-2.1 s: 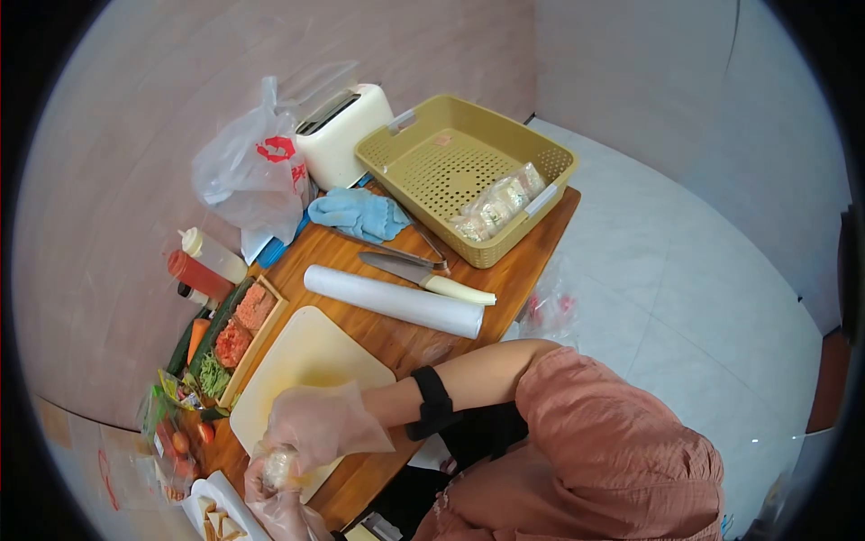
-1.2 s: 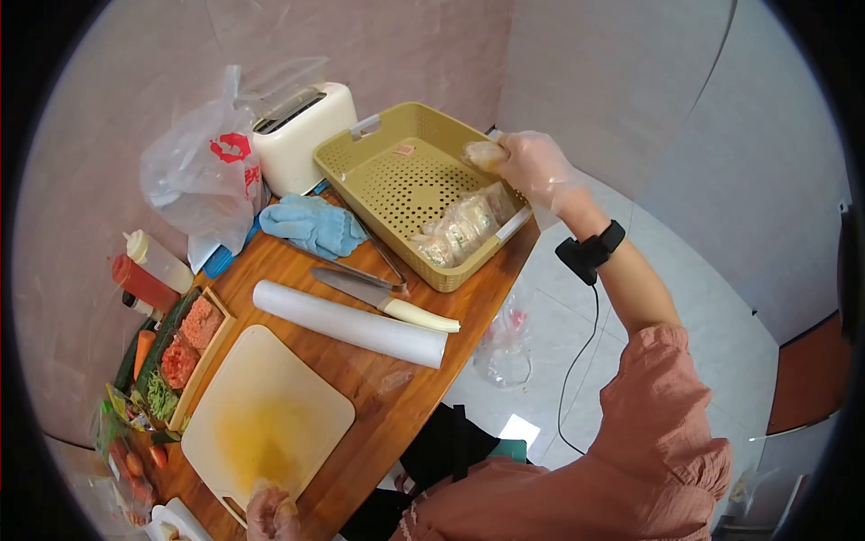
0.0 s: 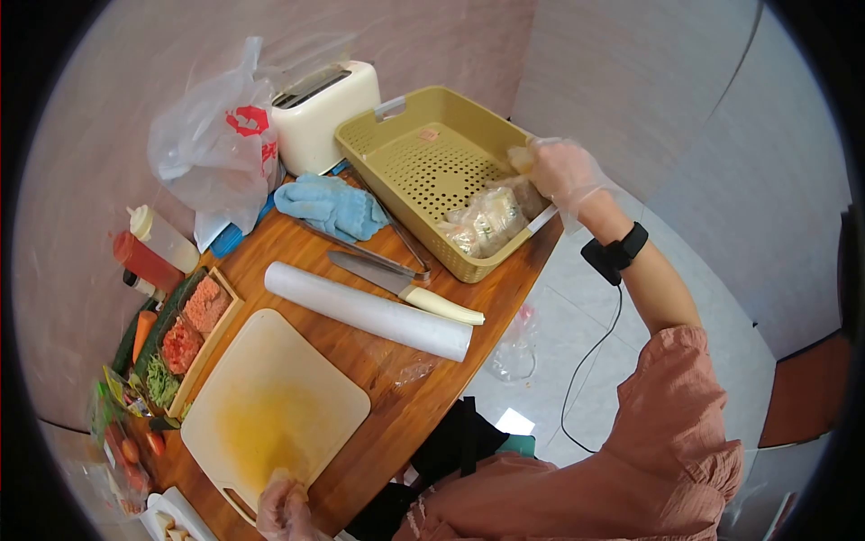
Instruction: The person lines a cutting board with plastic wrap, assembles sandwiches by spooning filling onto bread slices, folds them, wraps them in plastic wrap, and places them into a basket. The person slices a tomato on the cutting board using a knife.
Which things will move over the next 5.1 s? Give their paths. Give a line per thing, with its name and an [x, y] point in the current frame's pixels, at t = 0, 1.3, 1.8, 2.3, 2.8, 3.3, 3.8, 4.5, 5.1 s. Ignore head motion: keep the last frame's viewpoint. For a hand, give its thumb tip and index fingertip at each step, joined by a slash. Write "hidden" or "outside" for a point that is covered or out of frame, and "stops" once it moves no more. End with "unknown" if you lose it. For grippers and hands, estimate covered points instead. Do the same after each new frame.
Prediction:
plastic-wrapped sandwich: [522, 161] [526, 169] [531, 153] [519, 156] [519, 175] [523, 179] [535, 180] stops
plastic-wrapped sandwich: [461, 237] [461, 237] [461, 237] [461, 237] [461, 237] [468, 247] [462, 255] [452, 240] [453, 236]
left hand: [295, 495]/[285, 477] [497, 183]/[507, 164] [494, 191]/[501, 168] [497, 193]/[513, 186] [493, 196]/[503, 185] [458, 232]/[458, 228] [448, 234]/[457, 229] [436, 211]/[447, 211] [434, 213]/[446, 213]
right hand: [522, 160]/[536, 163] [533, 173]/[544, 171] [553, 158]/[547, 150] [541, 161]/[544, 159] [539, 174]/[541, 175] [536, 178]/[540, 180] [545, 166]/[551, 169] [515, 202]/[498, 191] [502, 212]/[491, 203]

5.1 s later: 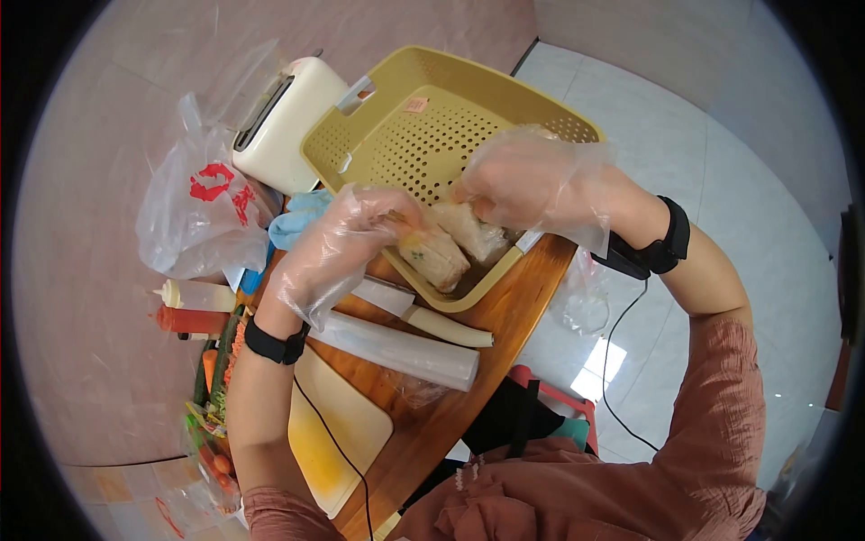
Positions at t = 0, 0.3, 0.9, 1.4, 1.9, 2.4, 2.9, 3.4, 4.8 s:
plastic-wrapped sandwich: [432, 254] [391, 218] [379, 204] [392, 207] [398, 185] [385, 197] [378, 176] [386, 196] [438, 271]
plastic-wrapped sandwich: [473, 231] [473, 237] [464, 241] [464, 241] [464, 241] [464, 241] [464, 241] [451, 242] [470, 236]
left hand: [398, 236]/[413, 233] [364, 204]/[371, 193] [354, 217]/[372, 187] [330, 182]/[360, 177] [327, 217]/[334, 166] [357, 239]/[318, 170] [372, 215]/[359, 175] [368, 220]/[359, 167] [434, 210]/[442, 166]
right hand: [491, 208]/[477, 195] [493, 208]/[486, 197] [419, 223]/[396, 144] [412, 196]/[403, 181] [428, 203]/[393, 148] [441, 214]/[417, 156] [436, 201]/[419, 164] [471, 251]/[478, 229] [541, 67]/[539, 60]

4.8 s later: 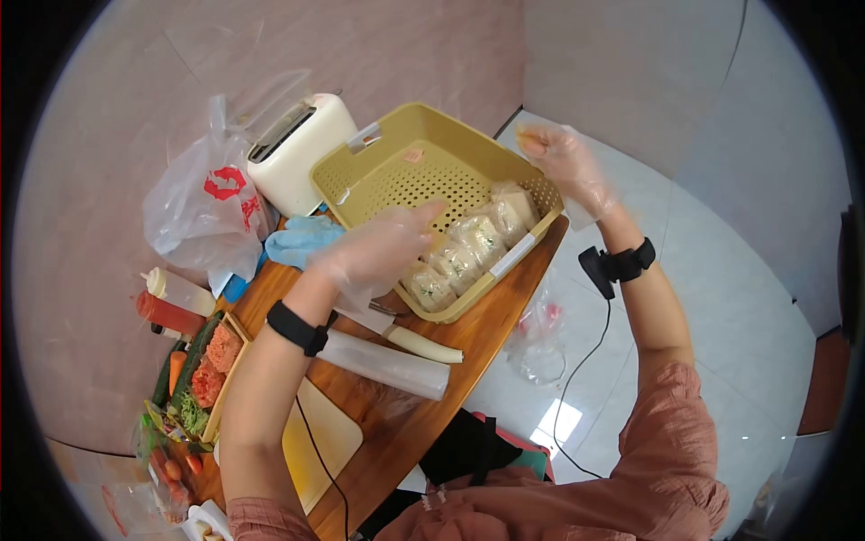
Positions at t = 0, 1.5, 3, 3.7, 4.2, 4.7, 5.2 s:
olive-green plastic basket: [432, 206] [433, 205] [438, 215] [429, 207] [418, 190] stops
left hand: [428, 240]/[436, 208] [495, 186]/[489, 203] [467, 149]/[466, 154] [175, 535]/[183, 522] [270, 535]/[253, 524] [306, 536]/[275, 524] [303, 540]/[274, 529]
right hand: [524, 137]/[524, 131] [516, 160]/[515, 176] [517, 159]/[511, 169] [525, 147]/[516, 138] [477, 186]/[451, 129] [289, 464]/[276, 450] [229, 458]/[219, 446]

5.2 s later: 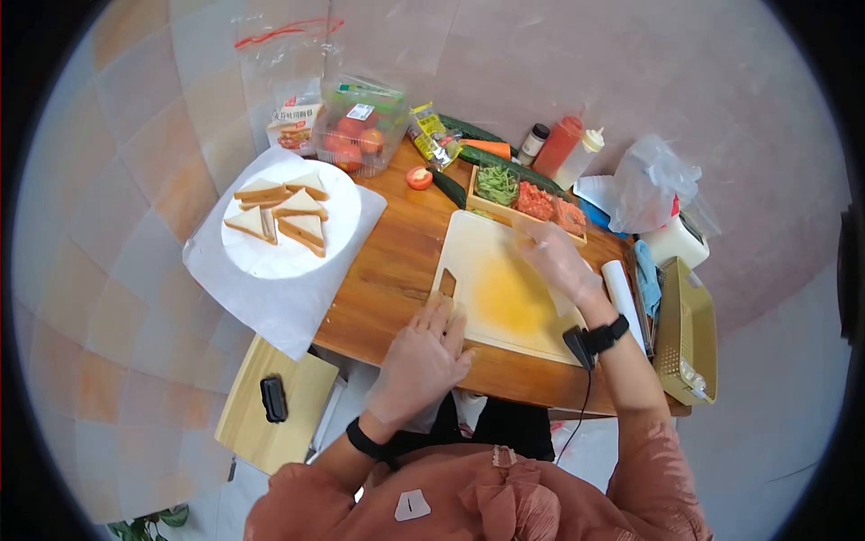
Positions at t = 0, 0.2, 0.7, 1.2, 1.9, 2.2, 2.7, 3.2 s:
small bunch of cucumber shreds: [481, 214] [481, 214] [476, 205] [475, 210] [484, 213] [477, 215] [487, 216] [654, 335]
right hand: [522, 247]/[517, 230] [487, 219]/[481, 200] [484, 214]/[480, 209] [482, 212]/[482, 210] [494, 215]/[482, 210] [487, 220]/[479, 214] [492, 216]/[487, 213] [672, 333]/[664, 331]

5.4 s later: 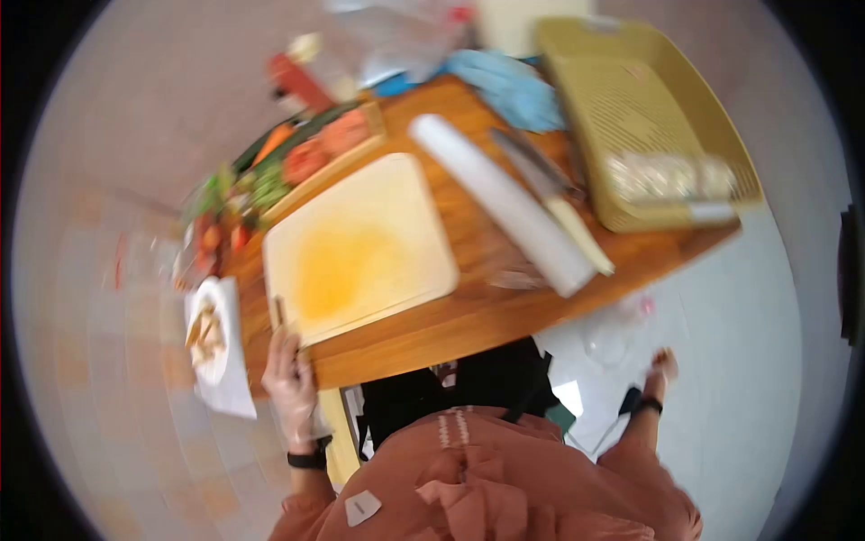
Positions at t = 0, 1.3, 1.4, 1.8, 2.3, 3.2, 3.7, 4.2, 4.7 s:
cut tomato piece: [239, 237] [239, 237] [239, 237] [239, 231] [242, 236] [264, 263] [290, 290] [307, 333] [324, 334]
kitchen knife with cream handle: [549, 197] [549, 197] [549, 197] [549, 197] [549, 197] [568, 200] [552, 200] [569, 203] [502, 310]
left hand: [297, 356]/[293, 338] [228, 298]/[228, 281] [230, 271]/[223, 261] [249, 233]/[242, 237] [245, 234]/[238, 225] [272, 265]/[262, 248] [298, 299]/[283, 272] [317, 345]/[299, 305] [336, 344]/[310, 306]
right hand: [669, 347]/[665, 353] [469, 280]/[444, 242] [469, 282]/[444, 245] [489, 284]/[457, 259] [586, 269]/[571, 240] [585, 228]/[590, 216] [597, 244]/[584, 209] [602, 247]/[602, 216] [507, 367]/[539, 304]

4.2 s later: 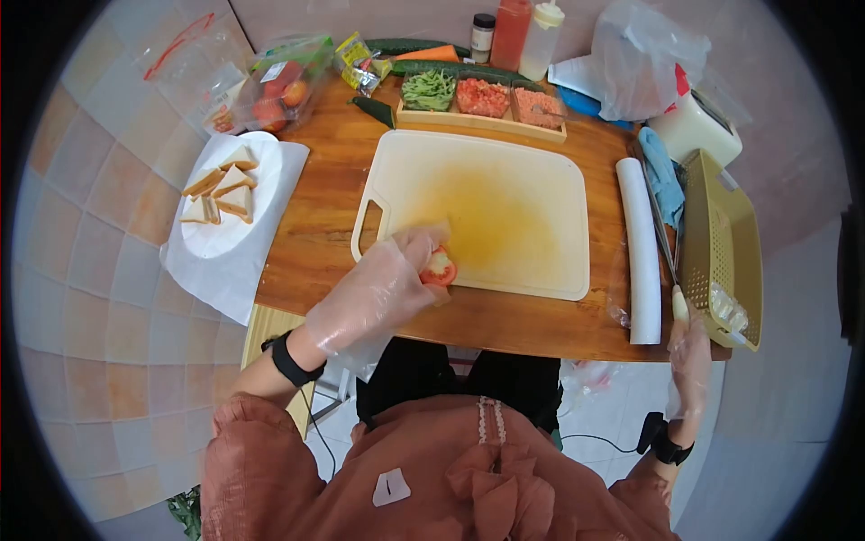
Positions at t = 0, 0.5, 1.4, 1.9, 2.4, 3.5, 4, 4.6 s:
cut tomato piece: [438, 268] [462, 280] [481, 262] [473, 259] [480, 257] stops
kitchen knife with cream handle: [677, 285] [679, 337] [526, 289] [530, 296] [518, 298] [529, 292] stops
left hand: [436, 286]/[445, 234] [458, 295]/[463, 243] [474, 271]/[479, 231] [465, 278]/[455, 245] [461, 279]/[466, 263] [458, 284]/[464, 270] [461, 285]/[468, 270] [455, 290]/[472, 271]
right hand: [680, 323]/[684, 304] [673, 373]/[664, 342] [528, 315]/[534, 291] [527, 315]/[531, 282] [518, 320]/[521, 280] [528, 320]/[532, 266] [529, 320]/[532, 267] [533, 325]/[528, 272]

